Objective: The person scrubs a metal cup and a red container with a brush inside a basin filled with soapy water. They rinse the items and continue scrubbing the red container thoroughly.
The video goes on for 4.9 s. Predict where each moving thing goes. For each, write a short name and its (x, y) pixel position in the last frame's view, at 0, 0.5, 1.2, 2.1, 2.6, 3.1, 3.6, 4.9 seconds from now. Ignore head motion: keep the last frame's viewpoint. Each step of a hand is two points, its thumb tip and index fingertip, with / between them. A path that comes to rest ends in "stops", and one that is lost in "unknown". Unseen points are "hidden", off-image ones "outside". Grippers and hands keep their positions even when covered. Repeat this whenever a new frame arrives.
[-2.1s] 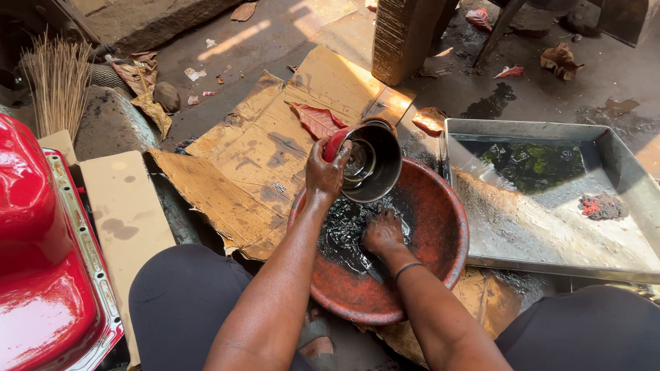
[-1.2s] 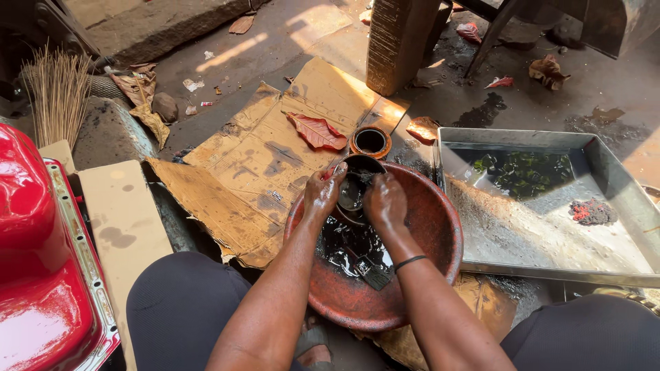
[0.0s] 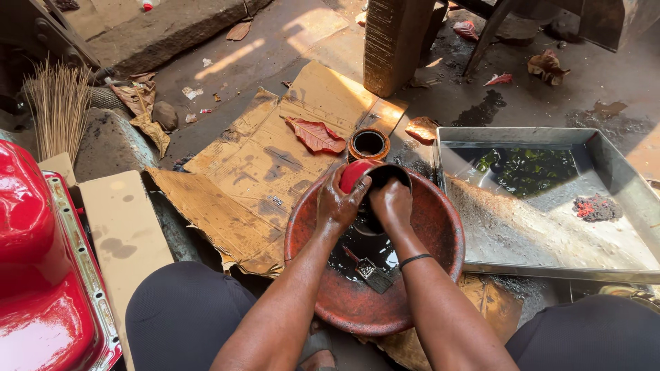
red metal cup: (373, 191) (374, 188) (369, 185) (372, 194) (372, 190) (369, 186) (371, 184) (356, 190)
left hand: (370, 179)/(344, 167) (353, 186)/(344, 163) (346, 182)/(340, 164) (351, 193)/(340, 164) (354, 189)/(340, 161) (352, 187)/(331, 153) (362, 202)/(346, 162) (334, 192)/(320, 164)
right hand: (378, 185)/(384, 188) (358, 195)/(359, 181) (367, 186)/(369, 171) (373, 194)/(378, 187) (378, 186)/(381, 182) (374, 190)/(376, 175) (358, 190)/(347, 200) (373, 238)/(367, 218)

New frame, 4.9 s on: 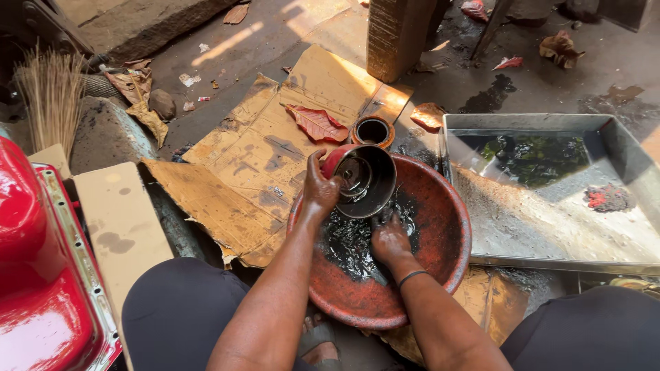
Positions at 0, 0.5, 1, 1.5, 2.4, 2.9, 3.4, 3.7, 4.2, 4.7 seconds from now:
red metal cup: (360, 180) (345, 191) (352, 196) (357, 197) (370, 212) (372, 206) (375, 205) (383, 209) (383, 201) (374, 195)
dark scrubbing rag: (386, 215) (401, 196) (354, 173) (372, 170) (369, 176) (372, 160) (378, 162) (374, 164) (393, 149) (407, 162)
left hand: (337, 182)/(322, 154) (339, 195)/(324, 161) (387, 211)/(377, 191) (368, 205)/(364, 194) (350, 175)/(363, 202) (346, 159)/(363, 158) (348, 159)/(367, 177) (352, 159)/(363, 167) (366, 161)/(376, 180) (351, 158)/(362, 172)
right hand: (377, 228)/(371, 209) (400, 176)/(391, 182) (356, 180)/(345, 173) (368, 170)/(372, 155) (365, 169)/(365, 160) (368, 166)/(362, 155) (372, 166)/(364, 156) (367, 164)/(366, 157) (387, 144)/(395, 153) (404, 166)/(399, 157)

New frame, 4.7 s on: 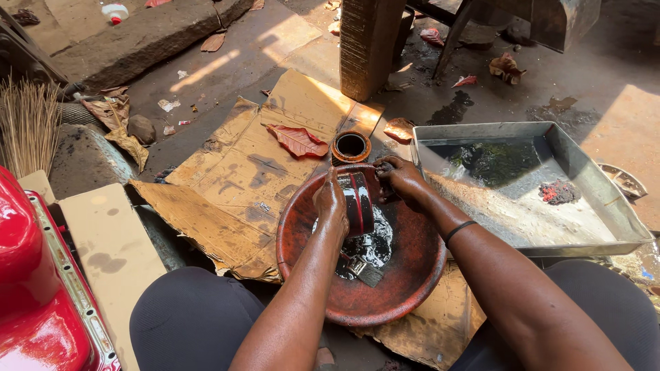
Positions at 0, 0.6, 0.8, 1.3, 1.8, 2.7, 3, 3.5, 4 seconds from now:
red metal cup: (356, 203) (361, 207) (360, 203) (343, 211) (339, 212) (348, 203) (346, 204) (356, 205) (355, 208)
dark scrubbing rag: (384, 171) (386, 195) (385, 196) hidden hidden (376, 196) (379, 189) (386, 188) (383, 196)
left hand: (332, 170)/(343, 182) (341, 179)/(346, 186) (341, 185)/(351, 189) (357, 183)/(364, 207) (360, 185)/(359, 211) (335, 182)/(348, 201) (331, 180)/(345, 198) (338, 185)/(356, 194) (354, 181)/(356, 200)
right hand: (381, 174)/(376, 167) (387, 183)/(379, 176) (387, 177)/(386, 166) (378, 175)/(374, 184) (374, 187)/(373, 193) (377, 180)/(379, 174) (382, 178)/(385, 173) (392, 168)/(380, 168) (384, 174)/(380, 176)

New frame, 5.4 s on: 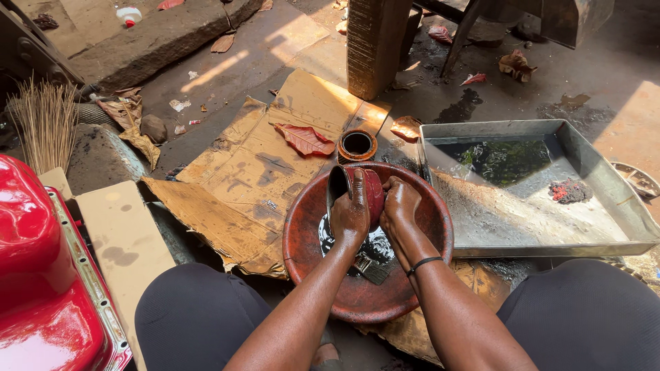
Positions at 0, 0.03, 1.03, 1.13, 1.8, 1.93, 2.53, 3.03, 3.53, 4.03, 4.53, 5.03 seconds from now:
red metal cup: (358, 196) (358, 196) (359, 193) (359, 193) (355, 190) (351, 185) (349, 180) (360, 174) (368, 183) (368, 188) (369, 168) (386, 173)
dark scrubbing rag: hidden hidden hidden hidden (378, 166) (376, 162) (384, 163) (358, 186) (358, 175) (359, 163) (383, 148) (403, 135)
left hand: (358, 172)/(367, 201) (359, 172)/(367, 202) (359, 167)/(366, 201) (357, 168)/(367, 202) (318, 167)/(331, 175) (314, 168)/(336, 165) (312, 154)/(323, 156) (324, 142)/(343, 144) (321, 149)/(341, 185) (329, 145)/(346, 181) (328, 149)/(341, 184) (348, 160)/(363, 147)
right hand: (389, 181)/(386, 185) (389, 181)/(386, 185) (390, 181)/(388, 183) (391, 180)/(388, 183) (372, 171)/(370, 166) (374, 175)/(371, 158) (382, 173)/(391, 154) (365, 191)/(354, 177) (360, 193)/(351, 176) (368, 172)/(363, 162) (357, 201)/(349, 166) (417, 133)/(405, 139)

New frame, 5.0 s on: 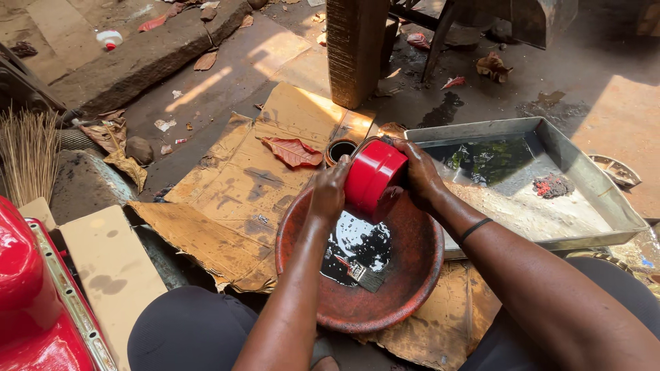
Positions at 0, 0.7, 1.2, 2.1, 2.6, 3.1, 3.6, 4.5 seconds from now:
red metal cup: (373, 180) (370, 178) (362, 177) (361, 184) (360, 186) (374, 174) (366, 183) (334, 168)
dark scrubbing rag: (388, 142) (388, 140) (368, 134) hidden hidden hidden (362, 136) (360, 166)
left hand: (334, 171)/(348, 157) (329, 157)/(346, 169) (326, 161)/(335, 186) (320, 155)/(329, 193) (331, 152)/(340, 185) (344, 162)/(357, 164) (334, 147)/(338, 181) (292, 161)/(312, 160)
right hand: (401, 139)/(390, 146) (397, 143)/(385, 153) (374, 155)/(368, 140) (370, 168)/(358, 156) (359, 183)/(349, 166) (405, 135)/(387, 141) (377, 145)/(363, 140) (363, 172)/(359, 165)

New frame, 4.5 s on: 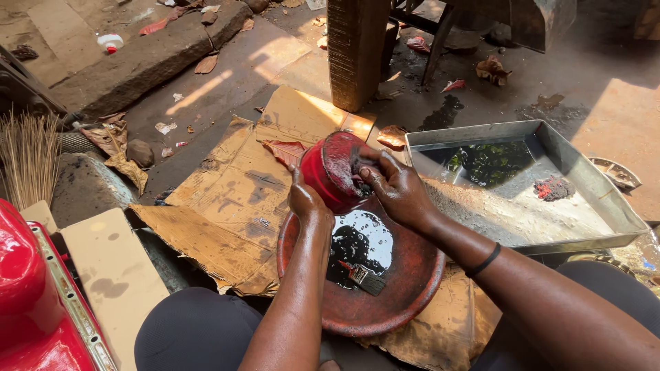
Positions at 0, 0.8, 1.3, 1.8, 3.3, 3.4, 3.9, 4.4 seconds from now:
red metal cup: (335, 171) (356, 182) (348, 178) (343, 171) (353, 186) (352, 180) (355, 175) (358, 175)
dark scrubbing rag: (362, 169) (380, 157) (371, 174) (346, 191) (369, 148) (382, 159) (386, 159) (390, 162)
left hand: (293, 164)/(314, 163) (315, 159)/(332, 164) (302, 162)/(322, 159) (292, 163)/(319, 151) (314, 164)/(326, 166) (311, 164)/(321, 165) (312, 155)/(322, 151) (317, 153)/(333, 148)
right hand: (365, 175)/(361, 167) (380, 154)/(373, 149) (371, 189)/(366, 181) (358, 204)/(351, 192) (374, 157)/(373, 151) (380, 162)/(382, 157) (386, 165)/(383, 162) (393, 177)/(388, 170)

